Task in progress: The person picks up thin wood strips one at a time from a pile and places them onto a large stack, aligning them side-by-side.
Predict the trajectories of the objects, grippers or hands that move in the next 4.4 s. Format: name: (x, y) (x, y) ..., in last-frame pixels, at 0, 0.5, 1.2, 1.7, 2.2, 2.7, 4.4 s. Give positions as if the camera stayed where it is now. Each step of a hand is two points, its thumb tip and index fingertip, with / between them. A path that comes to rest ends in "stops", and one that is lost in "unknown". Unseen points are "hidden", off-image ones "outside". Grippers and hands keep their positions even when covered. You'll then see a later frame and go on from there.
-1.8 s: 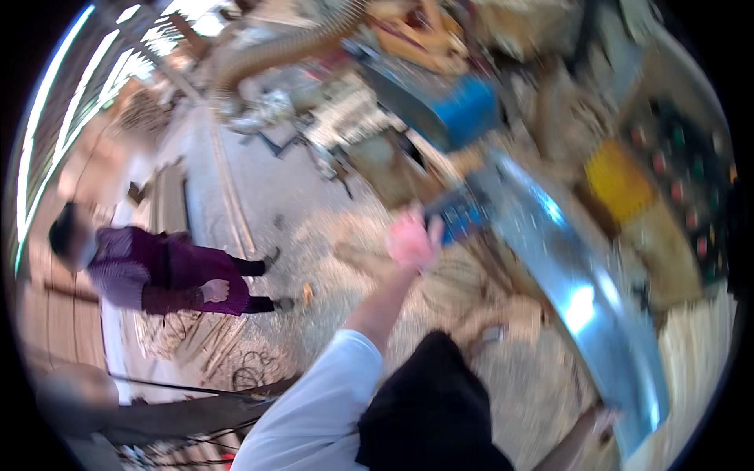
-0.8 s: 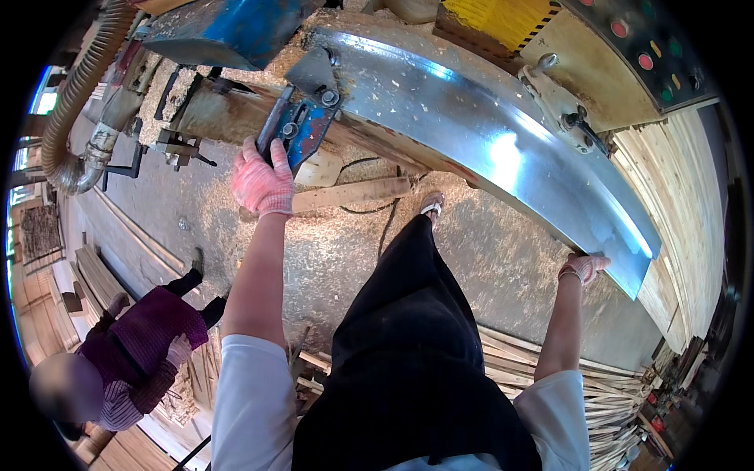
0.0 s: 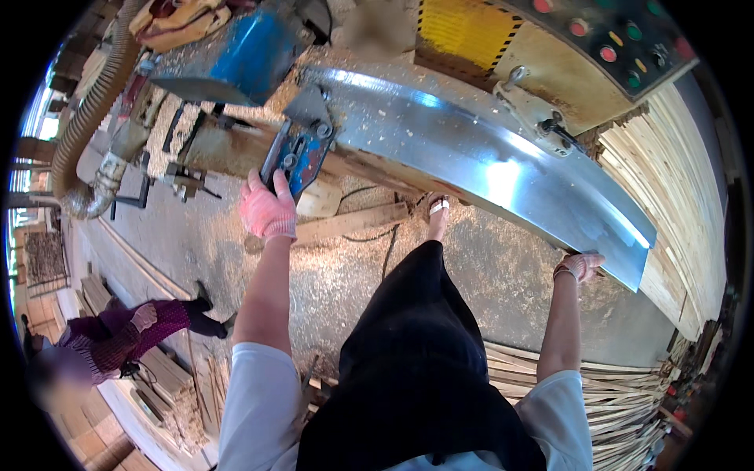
left hand: (278, 173)/(252, 171) (275, 175)/(249, 174) (283, 176)/(254, 174) (533, 224)/(525, 205) (543, 292)/(534, 291) (591, 288)/(584, 281) (675, 321)/(672, 323)
right hand: (606, 255)/(587, 259) (597, 256)/(583, 262) (589, 251)/(582, 254) (531, 303)/(520, 301) (521, 379)/(513, 378) (602, 368)/(596, 366) (657, 375)/(653, 376)

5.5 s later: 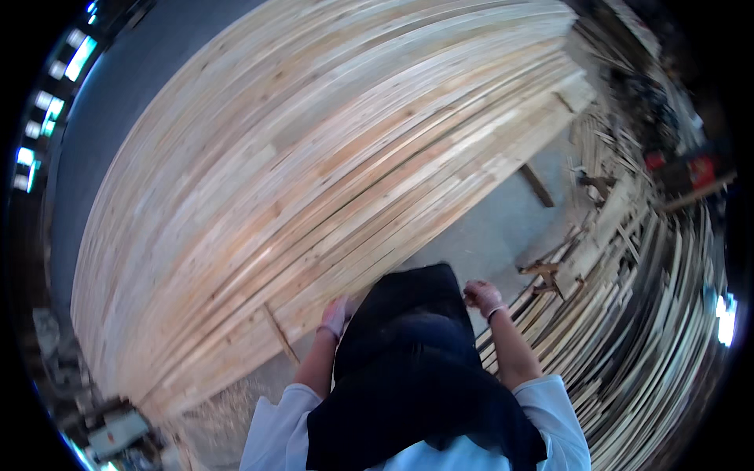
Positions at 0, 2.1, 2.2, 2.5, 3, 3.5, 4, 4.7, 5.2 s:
long thin wood strip: hidden (309, 364) (307, 367) (319, 376) (333, 384) (320, 428) (285, 419) (286, 418) (165, 462)
left hand: (346, 297)/(349, 300) (375, 310)/(379, 309) (373, 314)/(378, 312) (350, 338)/(351, 330) (448, 292)/(449, 282) (294, 419)/(298, 411) (294, 411)/(300, 391) (309, 406)/(317, 396) (371, 402)/(386, 390)
right hand: (468, 285)/(468, 289) (550, 195)/(548, 187) (548, 197)/(545, 189) (534, 209)/(529, 197) (479, 284)/(462, 266) (595, 214)/(592, 216) (440, 331)/(457, 313) (408, 303)/(409, 286) (418, 196)/(426, 185)

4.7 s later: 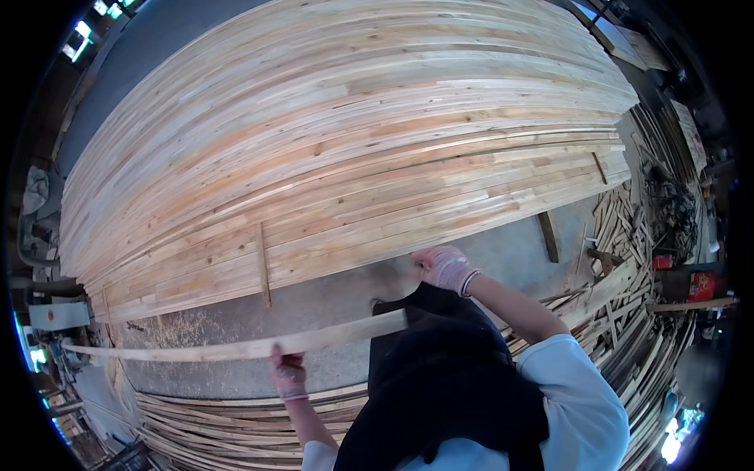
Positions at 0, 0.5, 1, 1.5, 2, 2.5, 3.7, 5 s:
long thin wood strip: (242, 350) (94, 356) (94, 356) (94, 356) (94, 356) hidden hidden hidden
long thin wood strip: hidden (364, 185) (336, 205) (276, 287) (258, 335) (265, 349) (264, 363) (257, 364)
left hand: (271, 346)/(283, 340) (333, 368)/(353, 360) (365, 356)/(381, 353) (364, 276)/(373, 278) (367, 313)/(365, 306) (375, 318)/(374, 311) (387, 321)/(393, 316) (306, 324)/(307, 315)
right hand: (413, 274)/(418, 261) (448, 192)/(458, 187) (454, 176)/(455, 179) (504, 272)/(502, 262) (554, 292)/(555, 282) (555, 285)/(556, 278) (429, 323)/(414, 307) (568, 224)/(573, 227)

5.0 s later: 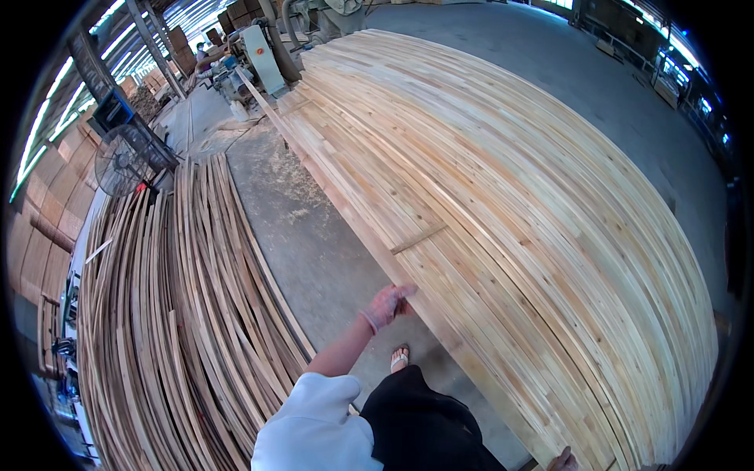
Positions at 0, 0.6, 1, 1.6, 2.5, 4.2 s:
long thin wood strip: (383, 257) (366, 230) (364, 223) (338, 156) (338, 156) hidden
long thin wood strip: hidden hidden hidden hidden (509, 248) (375, 249)
left hand: (412, 289)/(416, 288) (420, 319)/(431, 325) (392, 279)/(398, 288) (364, 258)/(375, 264) (408, 295)/(410, 301) (424, 314)/(425, 319)
right hand: (566, 450)/(564, 458) (468, 344)/(470, 356) (458, 356)/(463, 363) (496, 333)/(490, 335) (540, 347)/(535, 350) outside

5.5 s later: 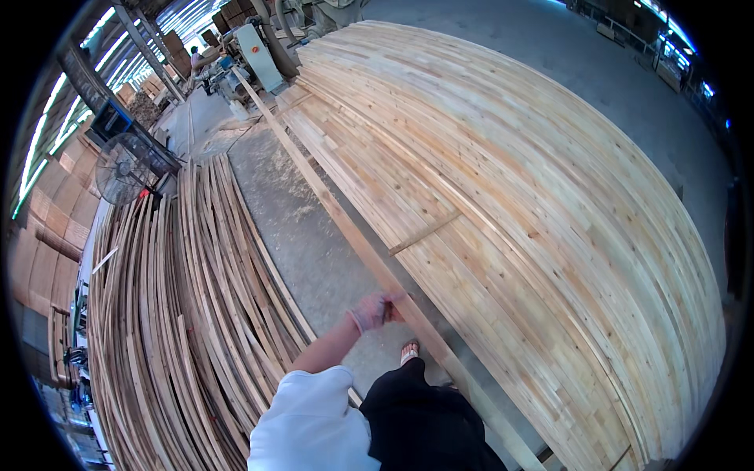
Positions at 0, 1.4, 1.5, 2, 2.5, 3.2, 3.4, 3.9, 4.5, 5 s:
long thin wood strip: (370, 258) (359, 245) (356, 238) (322, 173) (345, 86) (345, 86) (345, 86) (345, 86) hidden hidden
long thin wood strip: hidden hidden hidden hidden (518, 255) (495, 234) (485, 225) (432, 207) (365, 224) (353, 237)
left hand: (401, 292)/(408, 296) (360, 256)/(372, 265) (374, 278)/(388, 286) (360, 254)/(368, 263) (399, 282)/(411, 290) (425, 291)/(429, 300) (427, 289)/(429, 297) (437, 279)/(443, 286) (412, 291)/(414, 294) (407, 298)/(409, 301)
right hand: (555, 469)/outside (460, 373)/(460, 379) (438, 353)/(441, 356) (451, 330)/(449, 336) (535, 309)/(542, 311) (544, 312)/(544, 309) (543, 313)/(543, 312) (512, 361)/(519, 357) (492, 464)/(503, 460) (492, 462)/(497, 461)

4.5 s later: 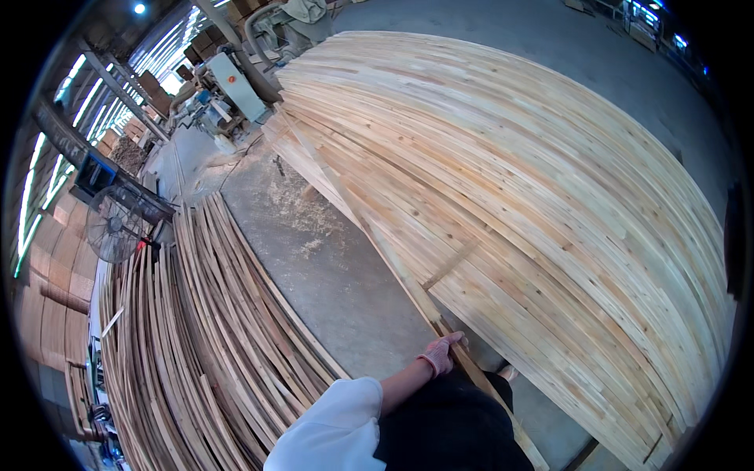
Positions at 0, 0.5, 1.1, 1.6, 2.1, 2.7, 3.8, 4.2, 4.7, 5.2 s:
long thin wood strip: (401, 273) (390, 288) (399, 301) (391, 301) (379, 266) (405, 305) (245, 133) stops
long thin wood strip: hidden hidden hidden hidden hidden hidden (528, 283) (499, 276) (438, 274) (397, 263)
left hand: (458, 333)/(461, 336) (456, 343)/(457, 344) (463, 365)/(471, 367) (427, 326)/(432, 327) (384, 262)/(400, 258) (424, 333)/(429, 342) (423, 357)/(437, 366) (449, 352)/(453, 361) (486, 322)/(490, 329) (466, 347)/(465, 343)
right hand: outside/(561, 469) outside/(555, 469) (530, 432)/(538, 427) (589, 456)/(593, 455) (548, 410)/(554, 422) (479, 367)/(489, 364) (584, 335)/(582, 336) (570, 349)/(570, 346) (544, 415)/(550, 410) outside

